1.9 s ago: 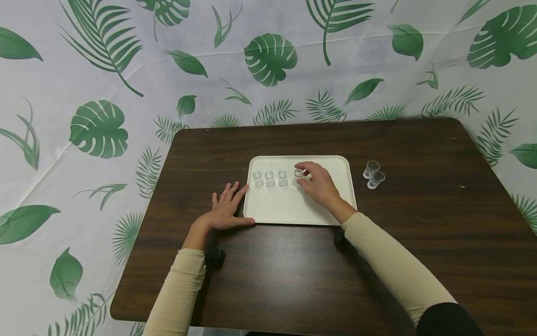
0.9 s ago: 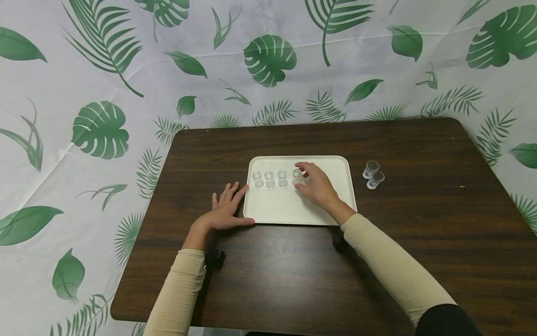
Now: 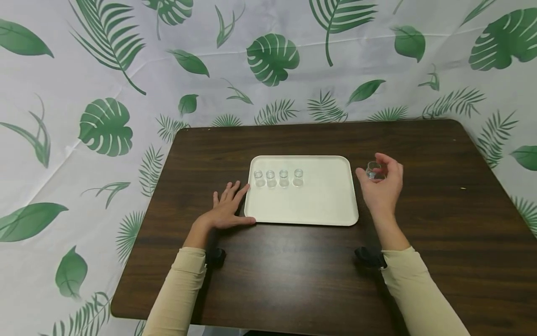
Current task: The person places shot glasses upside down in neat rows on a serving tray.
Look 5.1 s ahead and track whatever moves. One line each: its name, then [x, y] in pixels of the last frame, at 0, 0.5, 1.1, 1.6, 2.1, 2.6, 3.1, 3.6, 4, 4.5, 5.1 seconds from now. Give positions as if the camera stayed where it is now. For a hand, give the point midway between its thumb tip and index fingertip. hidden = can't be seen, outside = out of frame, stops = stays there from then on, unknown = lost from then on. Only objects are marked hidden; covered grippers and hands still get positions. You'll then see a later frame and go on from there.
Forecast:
clear shot glass: [378, 176] [378, 176] [376, 181] [376, 182] [380, 183] [391, 179] [392, 170] [370, 161] [343, 164] [321, 173] [314, 176]
right hand: [367, 161] [384, 176] [377, 183] [377, 184] [380, 186] [390, 184] [394, 172] [375, 158] [347, 161] [324, 168] [315, 172]

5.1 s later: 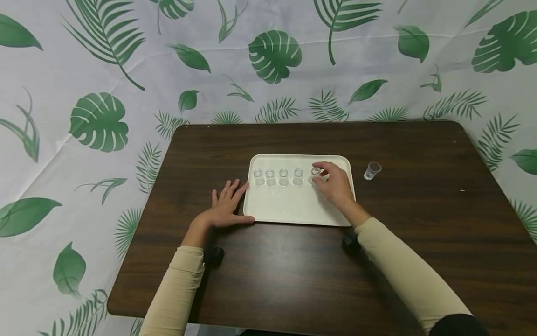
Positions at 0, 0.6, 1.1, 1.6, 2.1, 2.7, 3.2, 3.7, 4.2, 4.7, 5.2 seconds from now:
clear shot glass: [373, 171] [373, 171] [373, 171] [373, 171] [373, 171] [372, 171] [372, 171] [373, 171] [381, 167] [374, 158] [358, 161]
right hand: [316, 171] [316, 172] [318, 174] [348, 166] [377, 163] [373, 174] [372, 174] [374, 174] [380, 170] [377, 160] [361, 159]

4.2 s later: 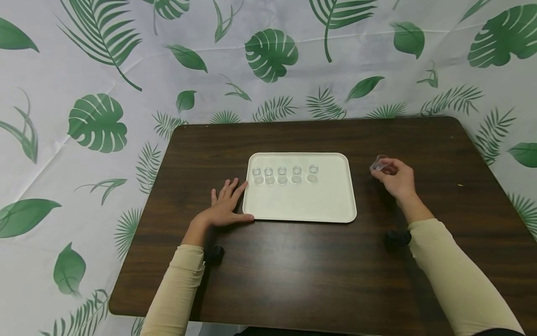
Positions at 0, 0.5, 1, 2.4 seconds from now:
clear shot glass: [378, 163] [371, 154] [356, 158] [333, 174]
right hand: [378, 166] [374, 156] [359, 155] [336, 170]

